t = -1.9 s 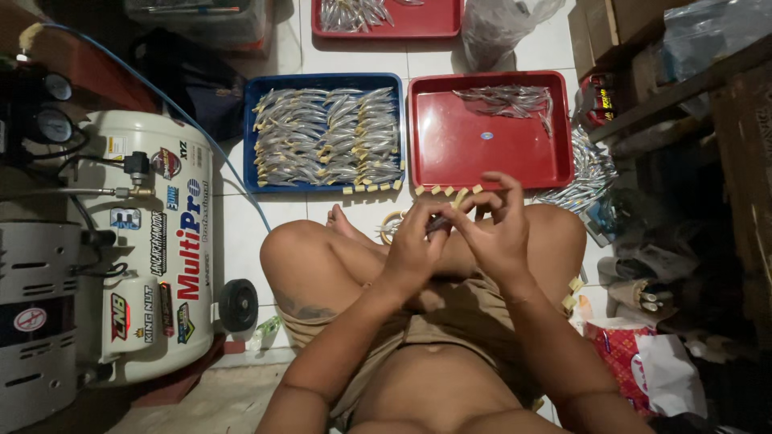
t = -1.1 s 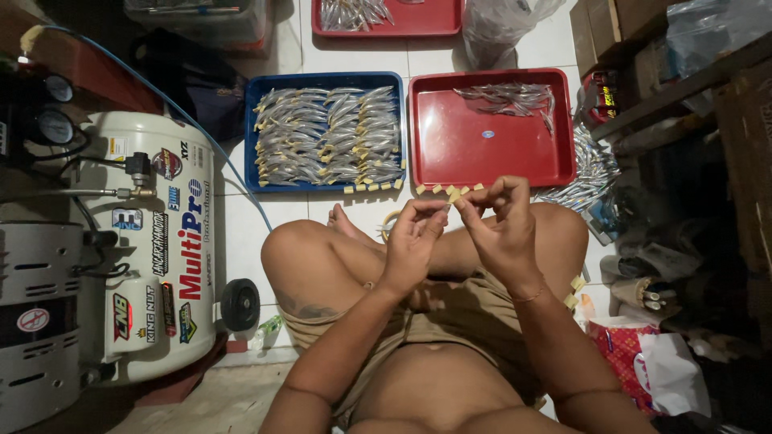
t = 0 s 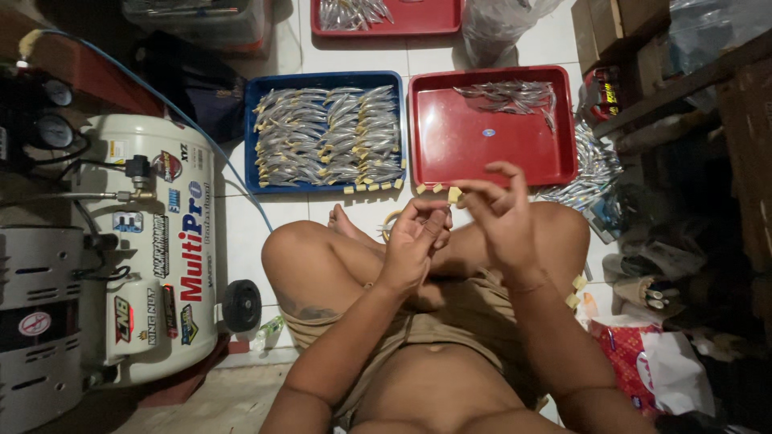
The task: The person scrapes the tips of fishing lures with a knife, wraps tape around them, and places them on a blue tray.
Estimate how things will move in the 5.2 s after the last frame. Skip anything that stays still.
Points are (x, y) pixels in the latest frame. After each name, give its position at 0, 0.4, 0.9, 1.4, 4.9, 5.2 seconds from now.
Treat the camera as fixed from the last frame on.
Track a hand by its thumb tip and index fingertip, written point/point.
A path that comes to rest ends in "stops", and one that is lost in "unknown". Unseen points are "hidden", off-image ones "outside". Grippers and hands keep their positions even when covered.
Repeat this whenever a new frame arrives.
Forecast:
translucent silver fishing lure: (437, 222) (441, 237) (442, 237) (444, 238) (493, 182) (481, 187)
piece of yellow masking tape: (454, 194) (450, 208) (462, 206) (458, 211) (475, 186) (460, 188)
left hand: (442, 219)/(445, 210) (439, 219)/(451, 226) (442, 224)/(458, 229) (443, 227)/(460, 232) (444, 259)/(425, 265) (459, 198)/(453, 184)
right hand: (465, 204)/(491, 172) (455, 215)/(483, 174) (475, 188)/(469, 169) (470, 212)/(483, 200) (521, 195)/(518, 185) (513, 199)/(511, 183)

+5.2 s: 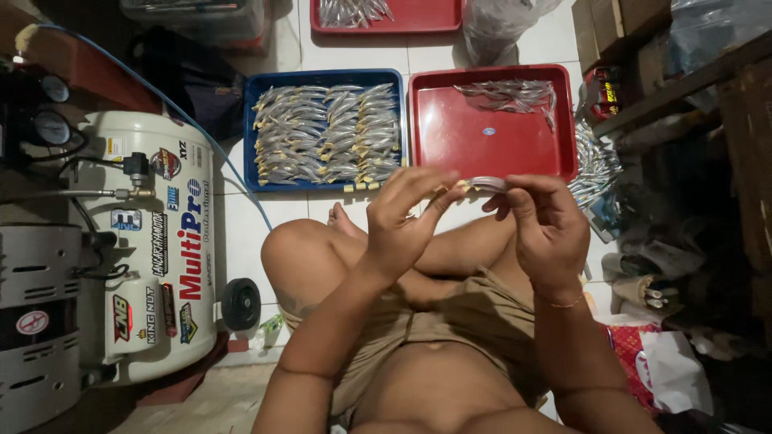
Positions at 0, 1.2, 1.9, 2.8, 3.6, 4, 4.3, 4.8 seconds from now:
translucent silver fishing lure: (485, 184) (467, 187) (385, 140) (280, 112) hidden hidden hidden hidden
piece of yellow masking tape: (463, 186) (447, 187) hidden hidden hidden hidden hidden hidden
translucent silver fishing lure: hidden hidden hidden (550, 101) (458, 194) (466, 226) stops
left hand: (462, 196)/(456, 181) (440, 194)/(435, 189) (356, 153)/(363, 149) (269, 107)/(265, 103) (461, 206)/(466, 192) (464, 234)/(475, 231) stops
right hand: (516, 197)/(514, 181) (486, 200)/(492, 188) (494, 175)/(500, 138) (531, 133)/(541, 131) (474, 202)/(463, 189) (465, 242)/(476, 235) (469, 250)/(482, 247) (483, 238)/(493, 235)

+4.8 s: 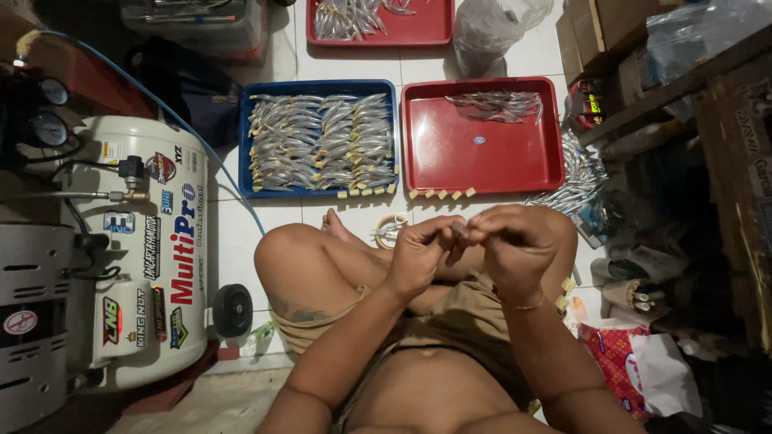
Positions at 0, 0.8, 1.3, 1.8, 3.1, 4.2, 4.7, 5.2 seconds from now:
translucent silver fishing lure: (460, 229) (454, 233) (443, 228) (429, 218) (446, 213) (442, 211) (424, 213) (404, 205)
small knife: hidden hidden hidden hidden (461, 206) (460, 203) (578, 209) hidden
left hand: (456, 233)/(471, 232) (452, 237)/(461, 231) (446, 237)/(446, 223) (442, 226)/(451, 225) (453, 225)/(449, 200) (452, 230)/(450, 208) (436, 214)/(440, 215) (417, 203)/(424, 214)
right hand: (474, 236)/(483, 234) (455, 249)/(466, 251) (467, 232)/(481, 234) (607, 192)/(607, 193) (461, 216)/(461, 194) (464, 216)/(456, 203) (605, 183)/(601, 170) (568, 264)/(574, 256)

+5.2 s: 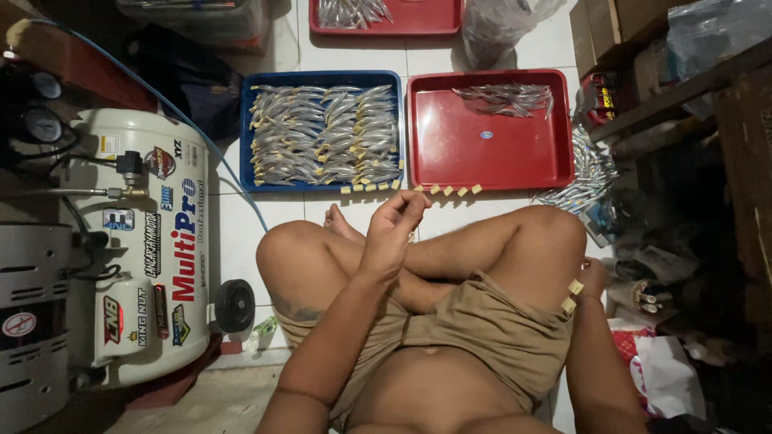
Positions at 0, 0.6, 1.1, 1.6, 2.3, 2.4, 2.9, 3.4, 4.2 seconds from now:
translucent silver fishing lure: (408, 205) (406, 206) (403, 210) (425, 217) (441, 237) (441, 238) (441, 237) (439, 240) (421, 215)
piece of yellow masking tape: (575, 287) (575, 287) (575, 287) (551, 247) (444, 215) (442, 217) (441, 215) (442, 225) (440, 202)
left hand: (422, 203)/(428, 214) (424, 209)/(425, 207) (423, 211)/(423, 208) (424, 208)/(433, 203) (439, 227)/(448, 226) (438, 226)/(447, 226) (440, 226)/(449, 228) (436, 225)/(445, 229) (436, 217)/(436, 206)
right hand: (573, 261)/(579, 253) (596, 256)/(591, 260) (586, 296)/(589, 285) (549, 249)/(549, 240) (449, 206)/(451, 198) (448, 208)/(449, 202) (444, 210)/(442, 201) (449, 221)/(457, 200) (458, 210)/(452, 217)

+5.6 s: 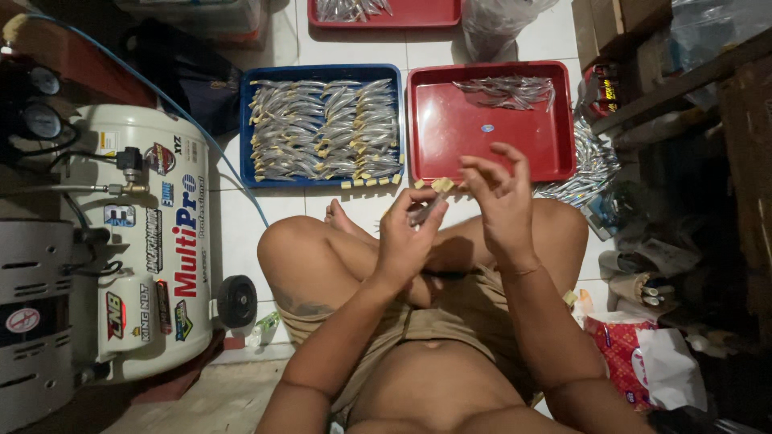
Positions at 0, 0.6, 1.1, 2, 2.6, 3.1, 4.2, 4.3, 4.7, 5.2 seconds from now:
translucent silver fishing lure: (425, 210) (426, 208) (424, 211) (434, 218) (431, 205) (433, 208) (430, 221) (430, 220) (433, 225) (429, 217)
piece of yellow masking tape: (443, 184) (444, 187) (447, 189) (454, 203) (452, 186) (454, 187) (453, 195) (453, 195) (450, 200) hidden
left hand: (447, 212)/(439, 202) (442, 210)/(435, 201) (440, 212)/(414, 183) (453, 224)/(426, 207) (446, 210)/(430, 197) (448, 212)/(438, 204) (434, 206)/(445, 212) (434, 206)/(445, 212) (436, 212)/(447, 215) (428, 204)/(440, 202)
right hand: (464, 182)/(491, 157) (450, 199)/(476, 181) (452, 199)/(478, 194) (455, 202)/(483, 181) (451, 201)/(478, 175) (454, 200)/(480, 177) (459, 191)/(459, 162) (458, 194)/(459, 162) (460, 197)/(477, 183) (432, 229)/(448, 214)

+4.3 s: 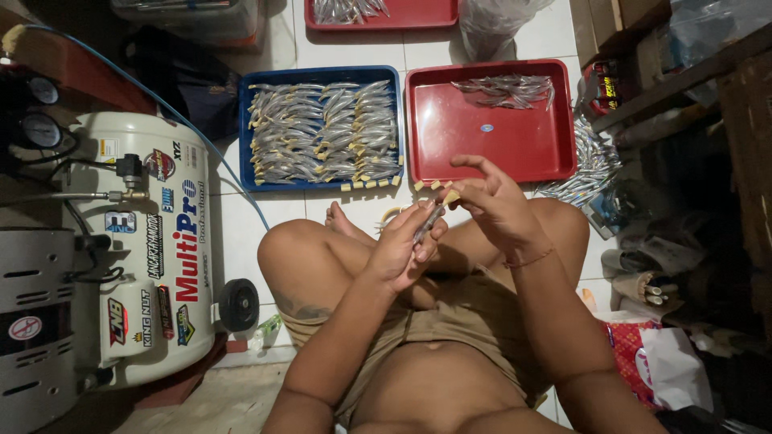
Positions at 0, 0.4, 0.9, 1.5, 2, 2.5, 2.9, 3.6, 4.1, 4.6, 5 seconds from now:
translucent silver fishing lure: (428, 222) (431, 227) (428, 219) (421, 206) (264, 133) (272, 139) hidden hidden hidden hidden hidden
translucent silver fishing lure: hidden hidden hidden hidden hidden (518, 95) (446, 138) (455, 213) (452, 202) (462, 208) (440, 205)
left hand: (432, 208)/(443, 214) (435, 213)/(446, 217) (426, 206)/(439, 203) (416, 208)/(413, 199) (261, 132)/(258, 131) (263, 134)/(256, 131) (397, 154)/(409, 141) (449, 212)/(464, 223) (442, 212)/(449, 210) (460, 223)/(456, 215) (438, 210)/(442, 204)
right hand: (456, 195)/(456, 163) (458, 198)/(475, 184) (431, 231)/(446, 215) (431, 228)/(450, 205) (511, 119)/(514, 107) (501, 119)/(509, 108) (448, 150)/(446, 132) (476, 193)/(494, 174) (467, 208)/(496, 170) (463, 222)/(490, 184) (533, 216)/(552, 183)

